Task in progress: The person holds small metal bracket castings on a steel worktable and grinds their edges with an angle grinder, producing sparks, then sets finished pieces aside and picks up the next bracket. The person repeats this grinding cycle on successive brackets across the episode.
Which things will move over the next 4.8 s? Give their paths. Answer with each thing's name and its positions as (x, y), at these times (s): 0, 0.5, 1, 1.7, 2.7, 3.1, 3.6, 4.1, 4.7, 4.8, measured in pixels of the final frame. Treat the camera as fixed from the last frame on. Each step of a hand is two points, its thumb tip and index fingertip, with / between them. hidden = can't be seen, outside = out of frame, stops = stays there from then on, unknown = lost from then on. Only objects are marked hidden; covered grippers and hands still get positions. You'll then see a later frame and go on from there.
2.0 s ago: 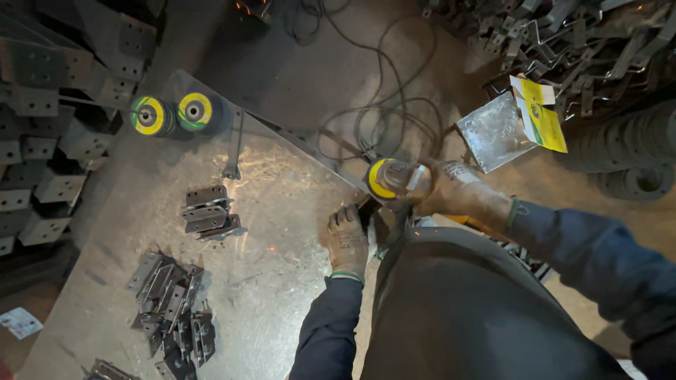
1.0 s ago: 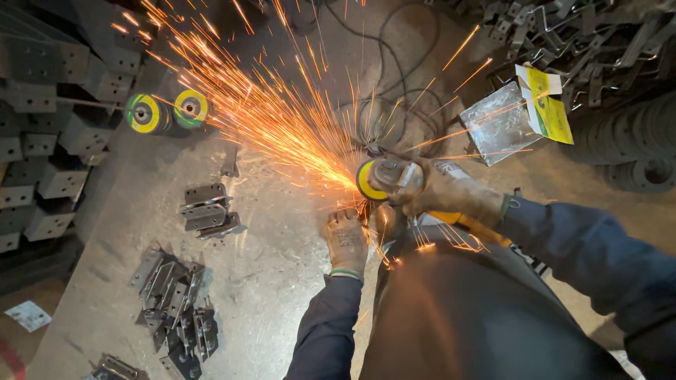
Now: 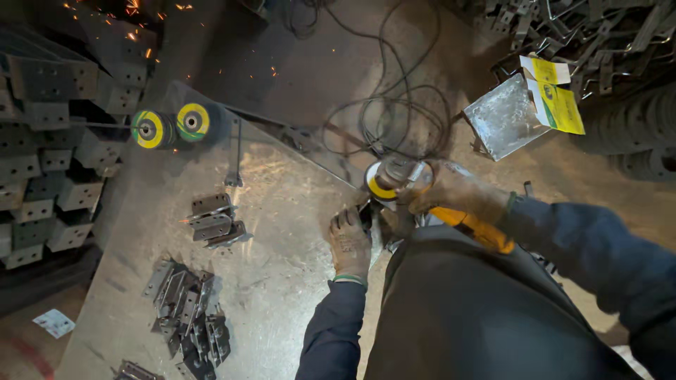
right hand: (411, 210)/(394, 181) (409, 210)/(398, 190) (410, 213)/(394, 185) (412, 211)/(395, 188) (412, 211)/(402, 193) (409, 212)/(394, 189) (409, 208)/(396, 187) (412, 209)/(402, 195) stops

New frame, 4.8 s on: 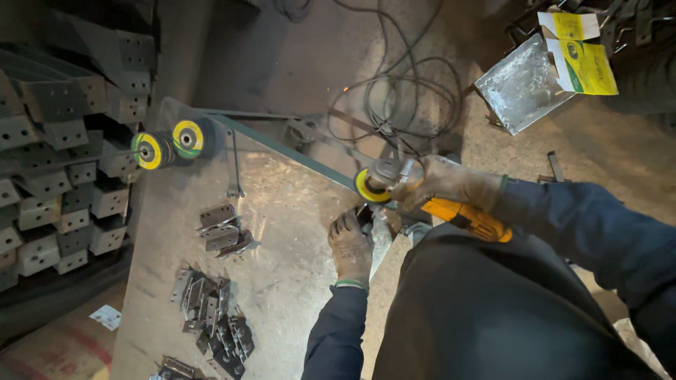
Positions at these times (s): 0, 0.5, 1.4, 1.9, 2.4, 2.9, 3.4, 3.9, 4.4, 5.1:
yellow angle grinder: (413, 186) (419, 180) (392, 198) (393, 195) (406, 188) (410, 187) (409, 184) (405, 186) (404, 186) (397, 188)
right hand: (408, 208)/(399, 194) (411, 201)/(402, 187) (398, 226)/(387, 173) (399, 226)/(394, 176) (399, 215)/(400, 170) (397, 212)/(387, 183) (400, 211)/(391, 181) (397, 213)/(383, 184) (401, 216)/(386, 176) (403, 217)/(392, 163)

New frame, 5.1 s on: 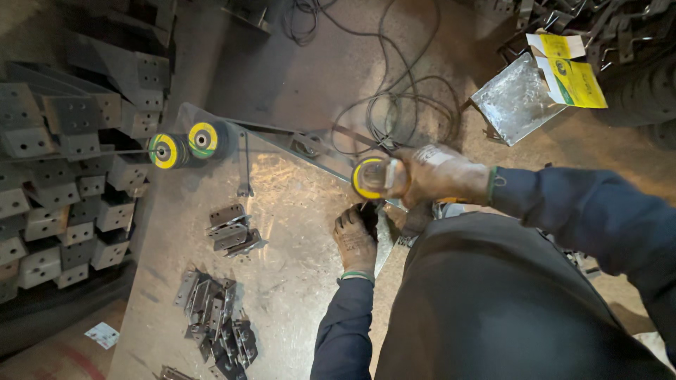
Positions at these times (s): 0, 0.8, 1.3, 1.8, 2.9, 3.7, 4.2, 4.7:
yellow angle grinder: (402, 180) (415, 180) (414, 179) (417, 180) (454, 174) (445, 186) (407, 200) (411, 198)
left hand: (372, 224)/(357, 205) (370, 222)/(355, 209) (372, 224)/(355, 209) (372, 224)/(357, 210) (378, 224)/(342, 202) (373, 228)/(363, 213) stops
right hand: (409, 206)/(397, 158) (408, 198)/(395, 178) (411, 196)/(409, 187) (412, 197)/(415, 189) (445, 189)/(427, 168) (435, 215)/(429, 181) (415, 229)/(404, 184) (419, 228)/(410, 187)

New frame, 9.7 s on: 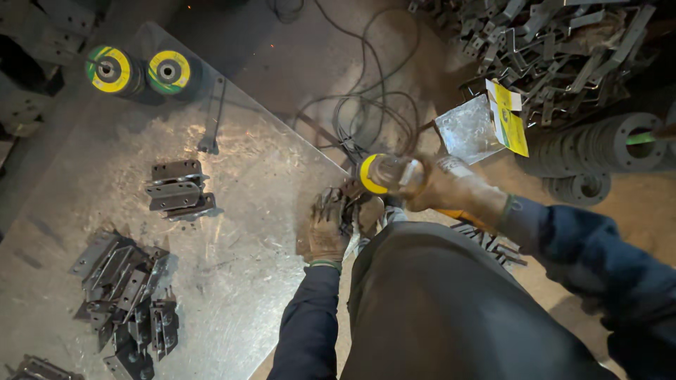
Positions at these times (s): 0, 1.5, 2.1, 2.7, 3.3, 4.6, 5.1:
right hand: (406, 209)/(405, 161) (403, 210)/(394, 175) (409, 207)/(399, 182) (406, 204)/(394, 181) (409, 208)/(394, 183) (405, 206)/(390, 182) (407, 210)/(396, 190)

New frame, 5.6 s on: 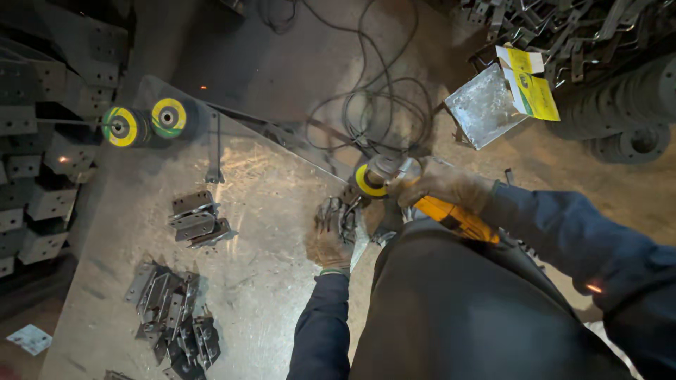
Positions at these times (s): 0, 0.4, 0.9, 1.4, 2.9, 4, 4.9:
yellow angle grinder: (409, 185) (408, 184) (409, 185) (413, 177) (415, 193) (396, 191) (402, 186)
left hand: (349, 214)/(339, 199) (352, 215)/(344, 200) (352, 213)/(343, 199) (355, 226)/(335, 213) (403, 234)/(391, 215) (350, 219)/(345, 201) (353, 217)/(347, 197)
right hand: (402, 202)/(392, 191) (399, 200)/(394, 186) (398, 202)/(390, 188) (403, 193)/(393, 177) (402, 215)/(394, 180) (401, 220)/(394, 172) (405, 216)/(399, 176)

